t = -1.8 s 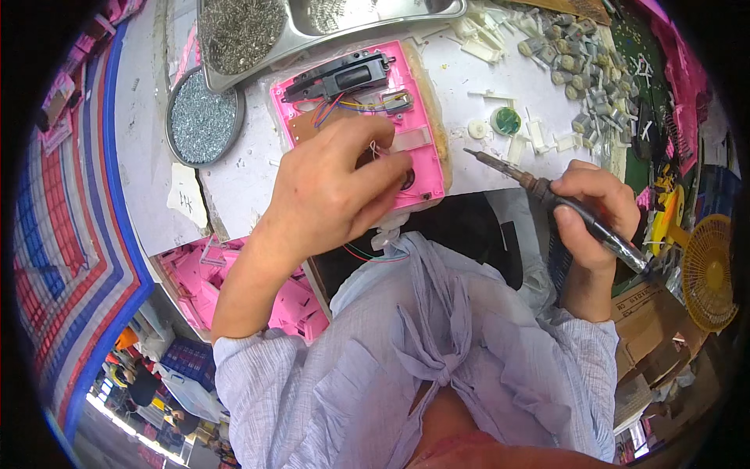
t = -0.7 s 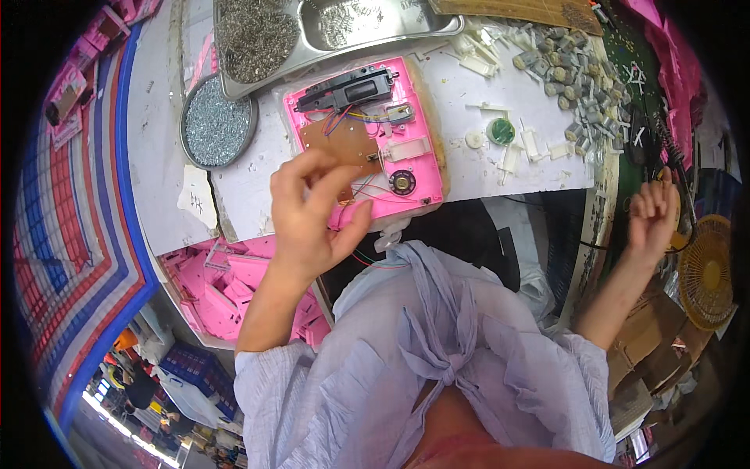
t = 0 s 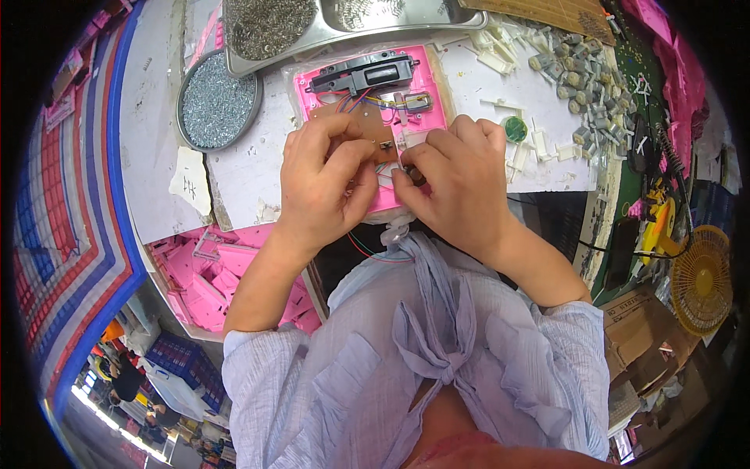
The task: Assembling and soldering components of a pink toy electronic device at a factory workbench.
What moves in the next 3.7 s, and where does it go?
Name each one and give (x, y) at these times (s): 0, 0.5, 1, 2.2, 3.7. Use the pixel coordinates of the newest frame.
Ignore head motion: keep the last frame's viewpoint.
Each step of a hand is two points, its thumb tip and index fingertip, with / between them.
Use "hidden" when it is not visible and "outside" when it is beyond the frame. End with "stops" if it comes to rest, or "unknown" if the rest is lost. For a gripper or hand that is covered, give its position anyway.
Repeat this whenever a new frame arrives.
left hand: (366, 166)/(371, 149) (373, 166)/(384, 143) (381, 177)/(398, 151) (386, 120)/(394, 106) (415, 78)/(420, 59)
right hand: (402, 174)/(413, 161) (414, 181)/(420, 161) (412, 185)/(408, 164) (422, 125)/(428, 118) (681, 138)/(676, 121)

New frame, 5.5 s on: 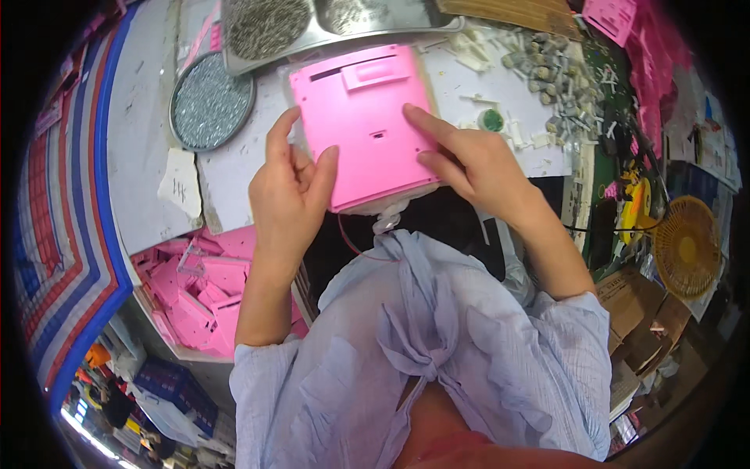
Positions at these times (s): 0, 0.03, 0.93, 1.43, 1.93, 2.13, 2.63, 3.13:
left hand: (330, 154)/(299, 114) (332, 154)/(300, 115) (215, 108)/(210, 111) (209, 122)/(207, 137) (312, 96)/(296, 94) (314, 92)/(295, 94) (199, 120)/(184, 125) (194, 119)/(191, 122)
right hand: (422, 156)/(407, 106) (423, 157)/(406, 107) (242, 80)/(243, 73) (237, 36)/(248, 29) (417, 33)/(408, 32) (398, 50)/(397, 45) (412, 44)/(414, 38) (214, 91)/(214, 89)

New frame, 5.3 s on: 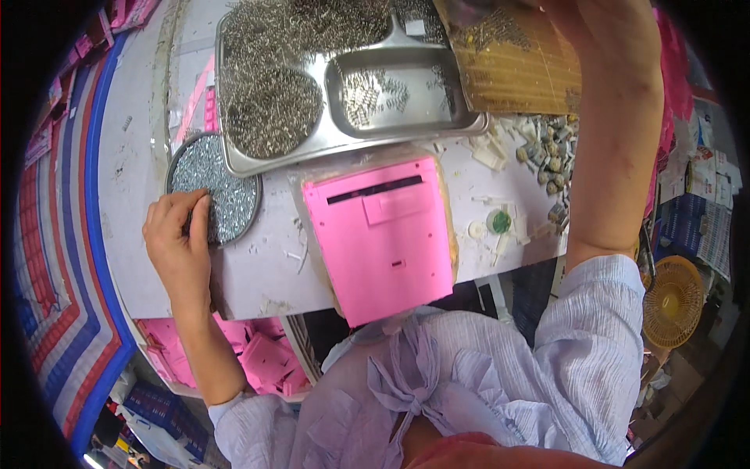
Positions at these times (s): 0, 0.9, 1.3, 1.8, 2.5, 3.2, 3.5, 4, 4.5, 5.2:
gray electric screwdriver: hidden (661, 179) (622, 149) (658, 169) (681, 198) (671, 179) (667, 168) (661, 157) (654, 153) (657, 298)
left hand: (205, 202)/(202, 198) (203, 211)/(199, 204) (196, 194)/(190, 217) (277, 187)/(268, 190) (398, 150)/(387, 142) (402, 149)/(386, 142) (398, 148)/(384, 140) (393, 158)/(394, 147) (385, 157)/(382, 151) (322, 275)/(321, 261)

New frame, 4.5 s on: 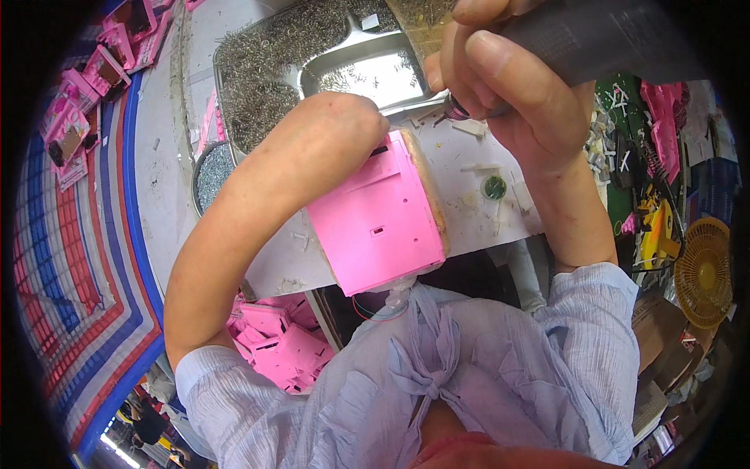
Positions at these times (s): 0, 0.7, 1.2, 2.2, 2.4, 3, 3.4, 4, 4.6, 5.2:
gray electric screwdriver: (580, 45) (610, 199) (574, 373) (522, 428) (509, 401) (563, 365) (544, 342) (518, 359) (509, 263) (470, 85)
left hand: (363, 140)/(361, 136) (312, 247)/(310, 234) (411, 268)/(420, 279) (409, 288)/(399, 281) (397, 292)/(394, 288) (390, 265)/(387, 258) (399, 246)/(389, 244) (400, 246)/(390, 243) (396, 251)/(391, 242) (405, 254)/(398, 239)
right hand: (456, 52)/(452, 10) (535, 238)/(509, 152) (544, 376)/(546, 334) (438, 424)/(456, 357) (420, 401)/(439, 331) (493, 375)/(504, 319) (442, 331)/(462, 307) (422, 342)/(442, 314) (404, 271)/(431, 245) (355, 130)/(389, 114)

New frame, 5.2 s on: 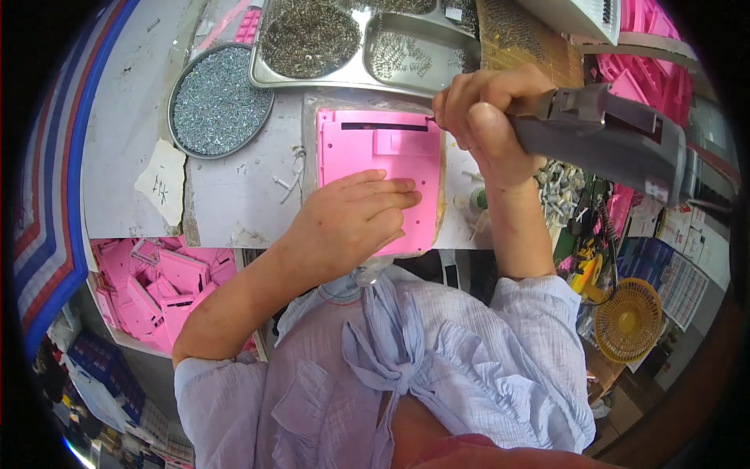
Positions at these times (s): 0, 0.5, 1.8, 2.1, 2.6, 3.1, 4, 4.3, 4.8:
gray electric screwdriver: (580, 135) (598, 281) (471, 101) (458, 108) (434, 339) (450, 303) (424, 171) (315, 74) (287, 83)
left hand: (397, 235)/(397, 218) (379, 221)/(371, 206) (250, 118)/(241, 117) (308, 171)/(299, 162) (320, 213)/(310, 208) (297, 220)/(280, 226) (291, 224)/(280, 221) (231, 204)/(197, 226) (356, 152)/(308, 189)
right hand: (469, 106)/(488, 109) (562, 351)/(541, 275) (313, 129)/(350, 116) (316, 141)/(323, 109) (338, 321)/(320, 239) (287, 261)/(310, 250) (282, 210)/(294, 186) (241, 176)/(251, 150) (246, 173)/(233, 128)

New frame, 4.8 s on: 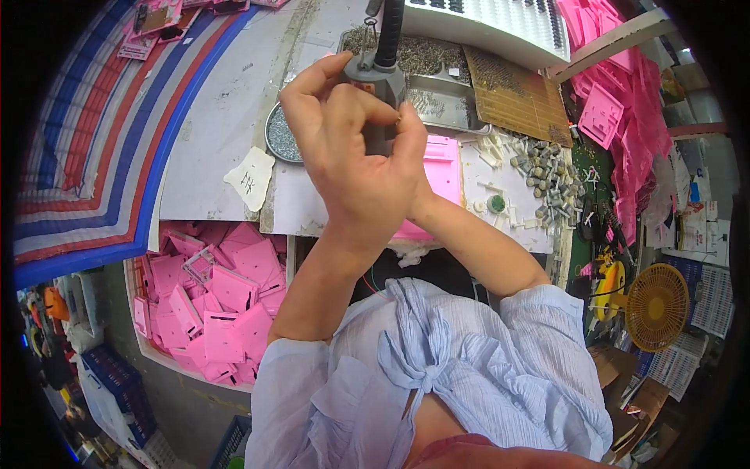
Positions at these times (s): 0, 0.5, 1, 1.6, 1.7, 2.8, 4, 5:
gray electric screwdriver: (375, 88) (402, 90) (412, 101) (418, 121) (423, 122) (442, 116) (398, 51) (438, 120)
left hand: (405, 110)/(389, 114) (423, 122)/(410, 120) (417, 103)/(405, 102) (431, 129)/(420, 128) (431, 132)/(421, 131) (420, 143)/(412, 142) (418, 109)/(403, 108) (359, 228)/(358, 221)
right hand: (344, 137)/(334, 120) (360, 138)/(345, 129) (343, 127)/(336, 101) (368, 125)/(351, 116) (370, 128)/(354, 117) (353, 163)/(356, 143) (340, 105)/(345, 77) (370, 158)/(370, 151)

